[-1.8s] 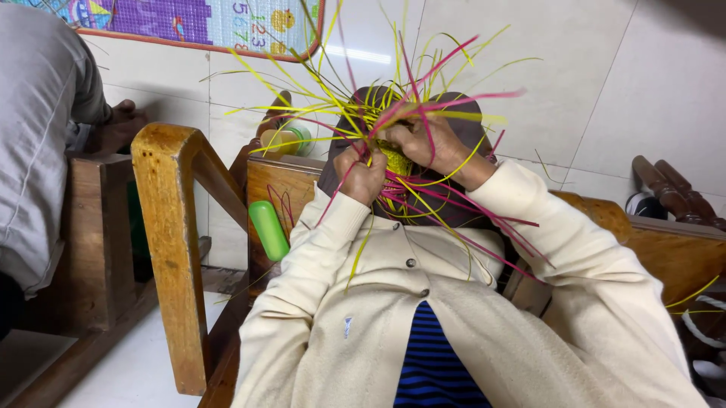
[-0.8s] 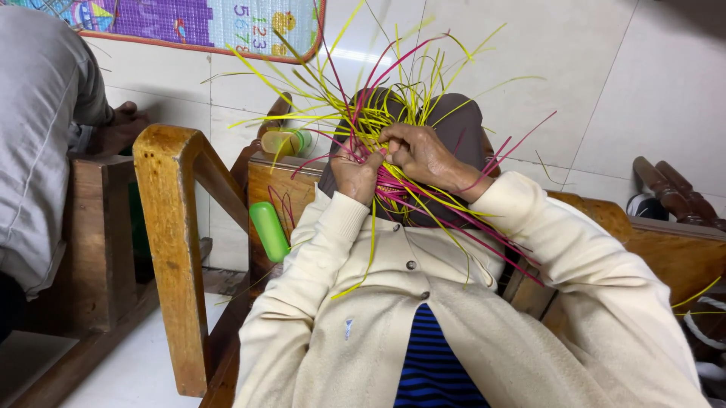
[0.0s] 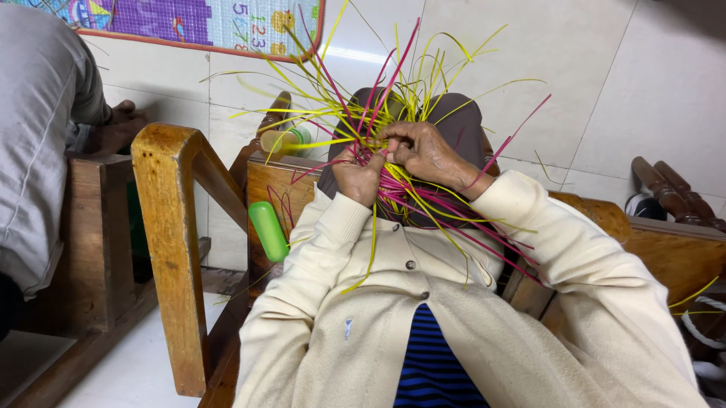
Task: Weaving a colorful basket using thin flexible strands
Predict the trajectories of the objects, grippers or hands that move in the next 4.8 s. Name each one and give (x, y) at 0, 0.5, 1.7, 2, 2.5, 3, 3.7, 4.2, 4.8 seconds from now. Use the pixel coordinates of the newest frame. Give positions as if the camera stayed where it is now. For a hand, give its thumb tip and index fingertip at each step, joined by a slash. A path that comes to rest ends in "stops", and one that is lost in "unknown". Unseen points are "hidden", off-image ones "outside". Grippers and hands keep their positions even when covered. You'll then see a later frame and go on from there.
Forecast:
left hand: (384, 150)/(379, 141) (384, 153)/(387, 146) (372, 151)/(376, 153) (374, 148)/(376, 149) (372, 152)/(376, 155) (375, 151)/(375, 161) (375, 149)/(378, 149) (377, 147)/(380, 155) (379, 147)/(383, 148)
right hand: (388, 156)/(378, 140) (383, 151)/(380, 140) (390, 148)/(387, 146) (391, 159)/(387, 143) (386, 150)/(379, 156) (370, 143)/(372, 146) (380, 137)/(380, 134) (393, 165)/(393, 165) (391, 140)/(391, 146)

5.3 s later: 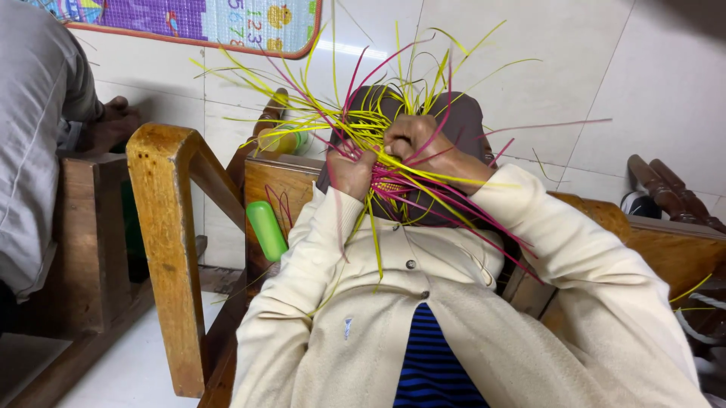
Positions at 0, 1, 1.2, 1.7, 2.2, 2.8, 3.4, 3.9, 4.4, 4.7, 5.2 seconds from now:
left hand: (379, 146)/(376, 145) (375, 146)/(379, 152) (376, 149)/(378, 152) (379, 143)/(385, 143) (378, 146)/(380, 144) (378, 137)/(382, 143) (376, 154)/(375, 156) (362, 154)/(369, 157) (360, 162)/(367, 163) (361, 143)/(359, 147) (310, 187)/(316, 186)
right hand: (386, 145)/(386, 147) (398, 213)/(399, 217) (398, 159)/(390, 149) (395, 160)/(383, 149) (377, 146)/(375, 141) (407, 177)/(407, 176) (426, 142)/(410, 155) (380, 160)/(365, 153) (386, 160)/(388, 163) (385, 159)/(381, 146) (389, 159)/(369, 141)

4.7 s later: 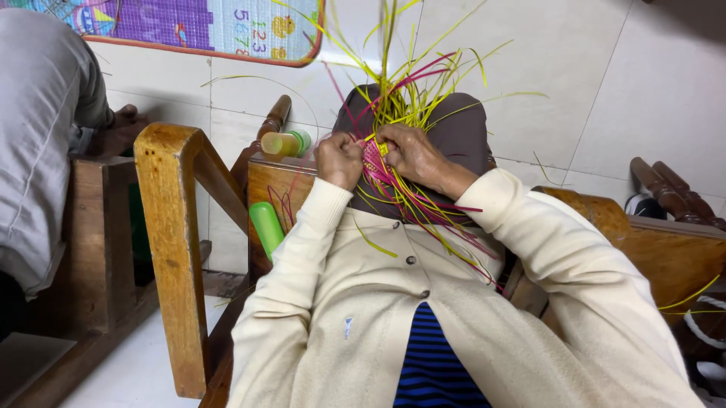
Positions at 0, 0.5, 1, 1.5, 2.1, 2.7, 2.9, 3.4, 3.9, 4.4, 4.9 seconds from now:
left hand: (360, 142)/(358, 146) (310, 186)/(316, 185) (348, 147)/(346, 147) (368, 145)/(373, 147) (368, 147)/(372, 151) (372, 147)/(376, 152) (376, 146)/(373, 150) (373, 145)/(377, 137) (373, 145)/(374, 150) (374, 138)/(373, 148) (376, 133)/(374, 142)
right hand: (383, 157)/(379, 144) (387, 156)/(366, 139) (386, 156)/(368, 136) (388, 157)/(386, 144) (363, 118)/(361, 117) (377, 152)/(379, 154) (381, 137)/(382, 139) (384, 137)/(379, 133) (381, 143)/(383, 143) (383, 120)/(387, 126) (376, 186)/(400, 182)

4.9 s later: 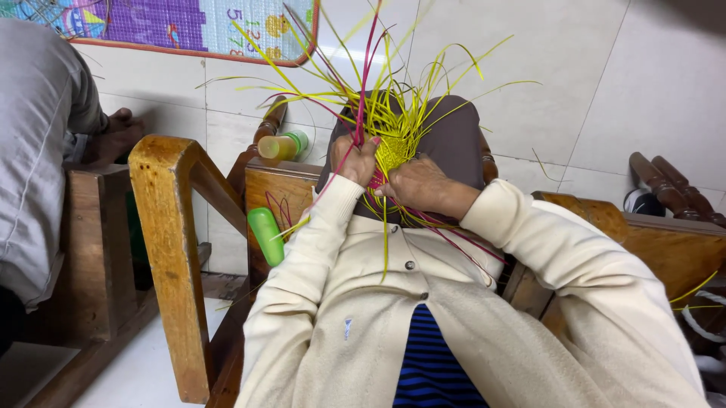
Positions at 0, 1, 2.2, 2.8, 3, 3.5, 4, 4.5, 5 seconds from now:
yellow and pink partly woven basket with loose strands: (389, 160) (380, 160) (375, 167) (375, 172) (373, 171) (377, 168) (378, 170) (378, 170) (380, 177)
left hand: (374, 139)/(373, 147) (350, 164)/(352, 158) (313, 200)/(312, 186) (352, 169)/(361, 165) (351, 170)/(359, 164) (358, 175)/(361, 169) (360, 172)/(365, 170) (358, 172)/(364, 167) (364, 173)/(368, 175)
right hand: (375, 192)/(399, 187) (374, 184)/(402, 185) (375, 169)/(369, 161) (349, 165)/(348, 164) (355, 140)/(353, 141) (374, 208)/(374, 209) (386, 186)/(382, 185) (384, 185)/(385, 189) (358, 155)/(356, 164)

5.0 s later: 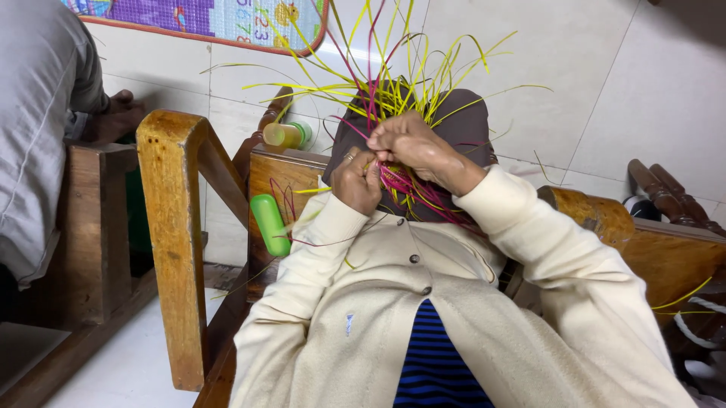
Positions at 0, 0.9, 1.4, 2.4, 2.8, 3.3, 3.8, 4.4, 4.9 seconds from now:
left hand: (376, 160)/(380, 162) (376, 156)/(381, 151) (373, 154)/(375, 151) (380, 152)/(377, 159) (374, 153)/(376, 151) (380, 151)/(384, 153) (386, 144)/(384, 146) (376, 135)/(383, 141) (385, 139)/(391, 143)
right hand: (372, 141)/(369, 149) (385, 157)/(384, 161) (373, 135)/(374, 134) (376, 134)/(369, 138) (386, 136)/(383, 133) (388, 145)/(387, 148) (377, 173)/(415, 157) (405, 147)/(400, 145) (401, 149)/(400, 150)

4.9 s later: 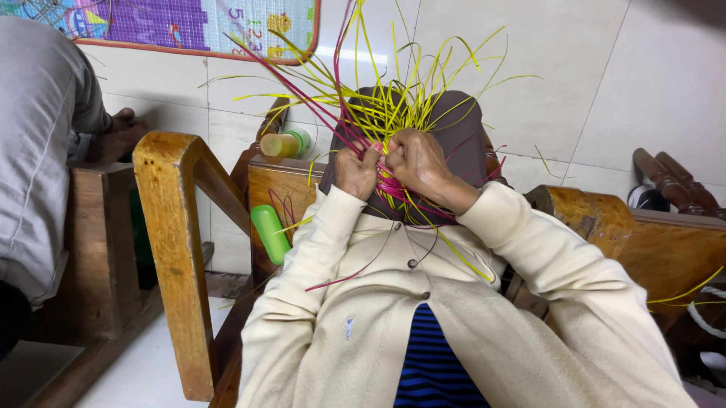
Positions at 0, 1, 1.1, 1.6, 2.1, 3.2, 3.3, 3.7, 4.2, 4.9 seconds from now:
left hand: (377, 145)/(383, 149) (376, 155)/(355, 169) (380, 155)/(374, 162) (363, 155)/(367, 146) (374, 148)/(373, 150) (382, 146)/(371, 153) (375, 143)/(369, 149) (372, 147)/(369, 153) (333, 190)/(334, 194) (350, 160)/(346, 163)
right hand: (392, 155)/(391, 156) (399, 166)/(394, 177) (402, 160)/(396, 171) (397, 178)/(406, 187) (397, 163)/(401, 173) (390, 143)/(380, 141) (388, 142)/(379, 140) (382, 143)/(377, 144) (378, 143)/(385, 147) (382, 140)/(386, 144)

